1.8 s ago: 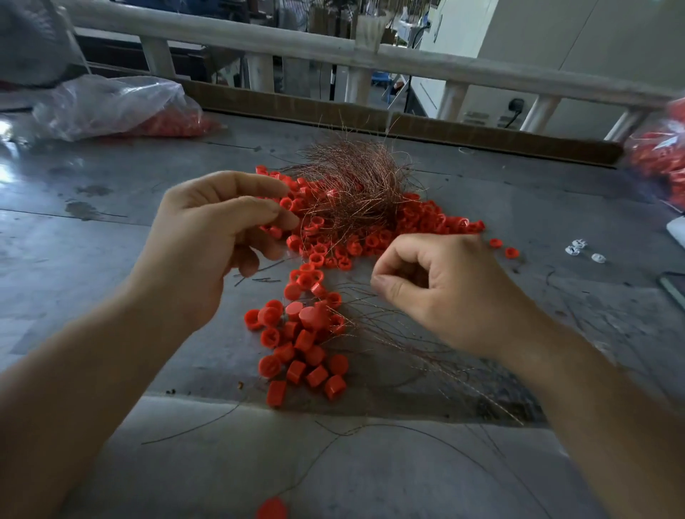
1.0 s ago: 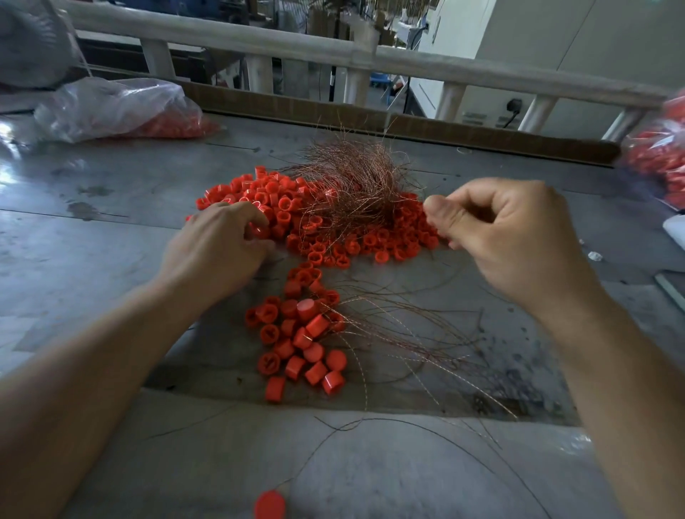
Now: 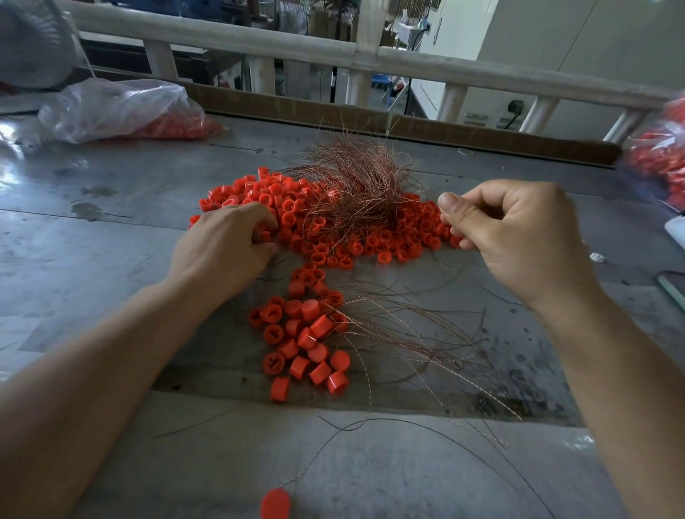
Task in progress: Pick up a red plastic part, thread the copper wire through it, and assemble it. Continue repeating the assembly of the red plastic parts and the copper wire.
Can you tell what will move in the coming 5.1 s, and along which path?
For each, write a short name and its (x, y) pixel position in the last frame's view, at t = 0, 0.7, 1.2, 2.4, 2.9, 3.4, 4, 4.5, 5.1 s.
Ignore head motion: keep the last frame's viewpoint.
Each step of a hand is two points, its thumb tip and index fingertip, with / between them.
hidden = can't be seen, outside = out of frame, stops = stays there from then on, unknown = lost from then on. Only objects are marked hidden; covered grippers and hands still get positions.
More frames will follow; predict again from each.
red plastic cap: (263, 234) (293, 245) (321, 255) (324, 257) (324, 256) (324, 258) (325, 260) (346, 267) (350, 259)
thin copper wire: hidden hidden hidden hidden hidden (392, 217) (392, 218) (389, 222) (372, 233)
left hand: (273, 244)/(276, 221) (316, 251)/(317, 231) (339, 271)/(339, 246) (343, 277)/(343, 254) (342, 275)/(344, 251) (342, 277)/(345, 252) (338, 278)/(343, 255) (371, 288)/(371, 259) (375, 286)/(380, 249)
right hand: (435, 190)/(438, 217) (407, 231)/(418, 246) (376, 256)/(372, 206) (380, 241)/(376, 206) (407, 222)/(417, 169) (409, 221)/(405, 211) (409, 217)/(401, 218) (403, 217)/(406, 229) (368, 234)/(348, 219)

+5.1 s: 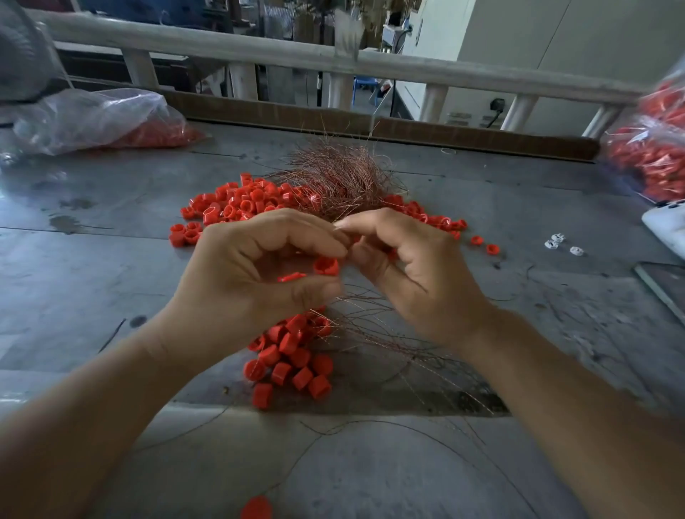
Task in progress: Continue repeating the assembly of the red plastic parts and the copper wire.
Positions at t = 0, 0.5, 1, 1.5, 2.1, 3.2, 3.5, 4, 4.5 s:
red plastic cap: (326, 265) (322, 250) (325, 253) (323, 254) (325, 254) (327, 251) (328, 253) (335, 247) (333, 248)
thin copper wire: (351, 238) (346, 242) (348, 244) (353, 243) (352, 249) (345, 253) (345, 261) (353, 256) (351, 257)
left hand: (351, 291)/(356, 255) (339, 273)/(345, 235) (341, 279)/(347, 238) (343, 294)/(351, 243) (338, 283)/(348, 241) (335, 278)/(340, 238) (335, 284)/(341, 240) (323, 263)/(344, 223) (323, 261)/(343, 222)
right hand: (347, 239)/(327, 225) (345, 247)/(341, 238) (344, 257)/(346, 247) (357, 239)/(348, 241) (349, 248)/(350, 251) (338, 256)/(335, 250) (340, 268)/(336, 264) (350, 258)/(348, 257) (350, 259)/(346, 257)

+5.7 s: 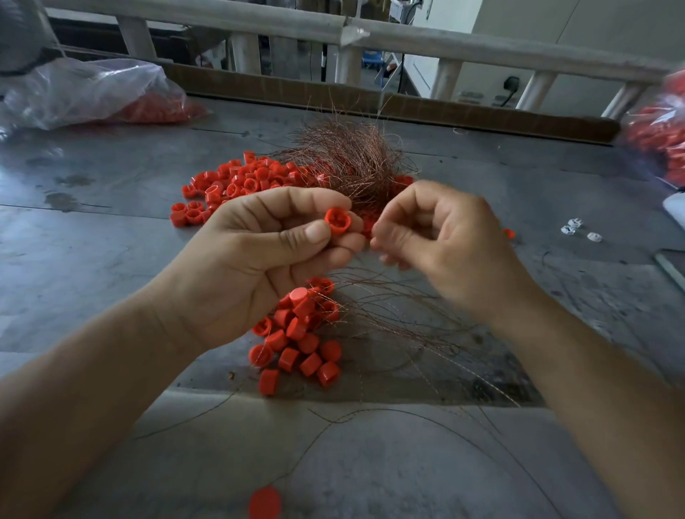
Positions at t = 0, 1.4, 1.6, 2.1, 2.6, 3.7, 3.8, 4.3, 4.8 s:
red plastic cap: (337, 220) (344, 240) (341, 238) (341, 245) (343, 254) (359, 256) (359, 252) (359, 251) (314, 235)
thin copper wire: (372, 240) (388, 274) (385, 275) (383, 297) hidden hidden hidden hidden (356, 248)
small red plastic insert: hidden (364, 224) (361, 226) (348, 244) (350, 252) (361, 256) (362, 252) (361, 251) (317, 235)
left hand: (322, 242)/(352, 214) (334, 257)/(360, 235) (332, 255)/(348, 233) (339, 264)/(350, 240) (340, 269)/(361, 258) (356, 258)/(366, 212) (367, 272)/(372, 203) (388, 266)/(384, 194) (336, 242)/(339, 177)
right hand: (359, 228)/(375, 228) (368, 240)/(355, 206) (360, 245)/(349, 210) (339, 257)/(334, 220) (339, 265)/(336, 223) (337, 261)/(327, 252) (338, 260)/(339, 257) (333, 260)/(343, 255) (341, 252)/(344, 256)

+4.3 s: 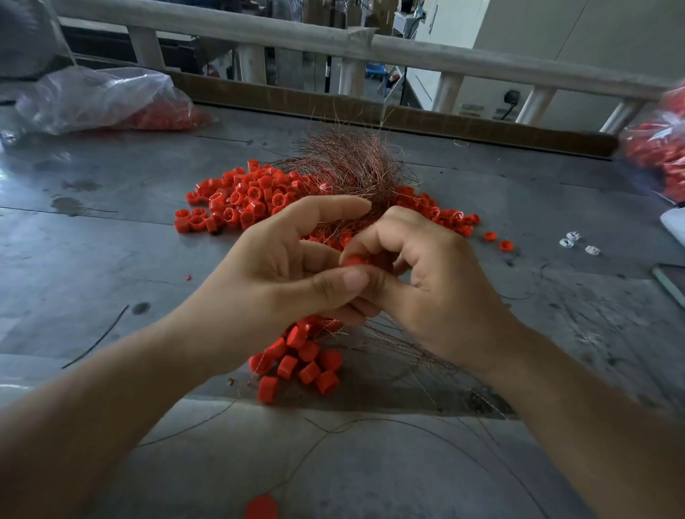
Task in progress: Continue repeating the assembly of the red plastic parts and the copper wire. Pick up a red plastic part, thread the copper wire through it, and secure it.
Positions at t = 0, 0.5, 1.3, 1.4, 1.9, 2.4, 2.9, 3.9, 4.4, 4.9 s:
red plastic cap: (355, 262) (312, 246) (292, 299) (292, 299) (292, 299) hidden hidden hidden hidden hidden
thin copper wire: hidden (352, 259) (366, 320) (369, 330) (369, 330) hidden hidden hidden hidden hidden
small red plastic insert: (358, 262) (314, 246) (292, 299) (292, 299) (292, 299) hidden hidden hidden hidden hidden
red plastic cap: hidden hidden hidden hidden (209, 226) (255, 212) (308, 237) (316, 244) (332, 261) (339, 279)
thin copper wire: hidden hidden hidden hidden hidden hidden hidden (396, 195) (384, 206) (337, 242)
left hand: (381, 279)/(380, 207) (333, 254)/(337, 190) (218, 202)/(227, 188) (216, 211)/(224, 193) (214, 229)/(210, 212) (260, 218)/(264, 187) (322, 258)/(335, 224) (327, 266)/(345, 235) (357, 282)/(366, 246) (351, 290)/(370, 254)
right hand: (329, 271)/(339, 266) (338, 263)/(340, 267) (339, 300)/(344, 305) (336, 295)/(347, 301) (385, 215)/(393, 234) (428, 211)/(437, 232) (410, 207)/(425, 179) (407, 198)/(410, 189) (397, 205)/(400, 203) (333, 245)/(324, 214)

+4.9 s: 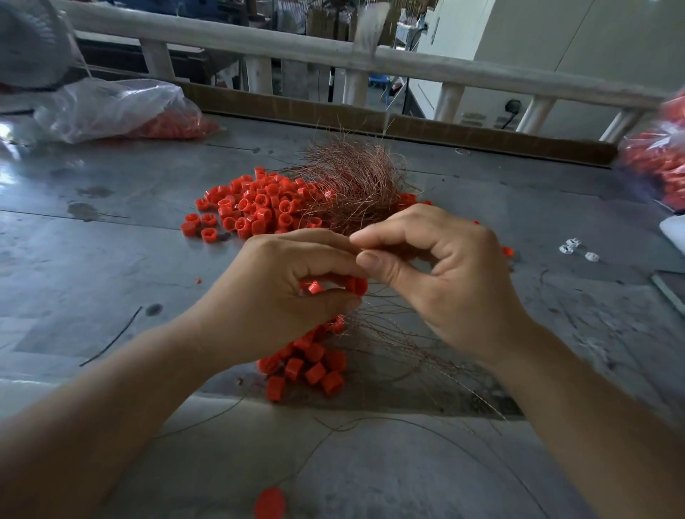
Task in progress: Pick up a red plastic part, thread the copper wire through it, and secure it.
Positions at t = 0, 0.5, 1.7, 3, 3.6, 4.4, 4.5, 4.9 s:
red plastic cap: (356, 286) (351, 280) (340, 250) (349, 235) (345, 236) (344, 243) (346, 250) (339, 239)
thin copper wire: (355, 251) (375, 231) (365, 242) (374, 241) (369, 243) (371, 250) (375, 258) (389, 276)
left hand: (367, 297)/(385, 263) (360, 293)/(383, 261) (353, 286)/(350, 244) (330, 247)/(360, 215) (344, 268)/(358, 220) (345, 262)/(362, 230) (344, 264)/(366, 234) (340, 255)/(358, 228)
right hand: (352, 254)/(344, 226) (380, 213)/(379, 218) (353, 248)/(365, 231) (360, 248)/(387, 228) (360, 244)/(384, 227) (355, 262)/(374, 241) (351, 269)/(368, 249) (432, 223)/(435, 224)

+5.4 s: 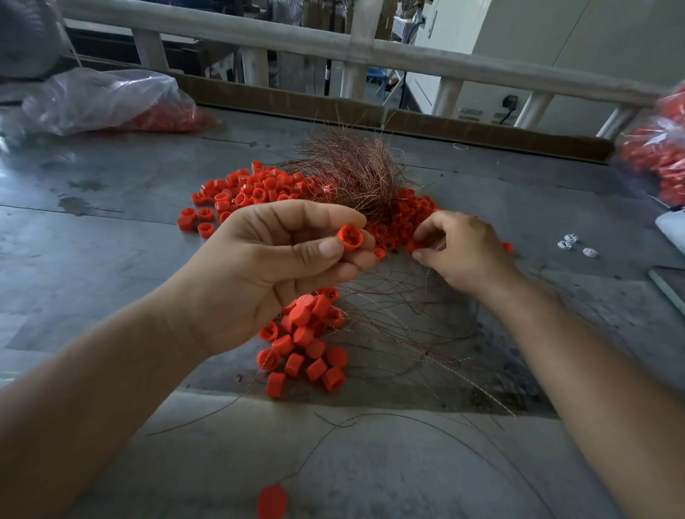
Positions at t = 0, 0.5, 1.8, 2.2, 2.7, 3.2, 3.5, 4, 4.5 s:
red plastic cap: (350, 238) (349, 241) (347, 252) (345, 252) (346, 258) (352, 265) (356, 271) stops
thin copper wire: (398, 278) (400, 282) (388, 296) (383, 303) hidden hidden hidden hidden hidden
small red plastic insert: (412, 247) (447, 221) (365, 234) (348, 242) (346, 258) (363, 271) (371, 278) (372, 271) (376, 275)
left hand: (337, 259)/(367, 228) (335, 263)/(368, 232) (340, 269)/(372, 238) (341, 269)/(355, 249) (342, 272)/(362, 255) (353, 283)/(365, 260) (354, 289)/(367, 268) (357, 282)/(367, 255) (364, 295)/(379, 264)
right hand: (410, 249)/(411, 235) (437, 226)/(436, 212) (359, 249)/(355, 218) (346, 257)/(345, 226) (347, 266)/(344, 231) (354, 271)/(350, 242) (356, 279)/(353, 255) (355, 274)/(353, 233) (353, 278)/(353, 246)

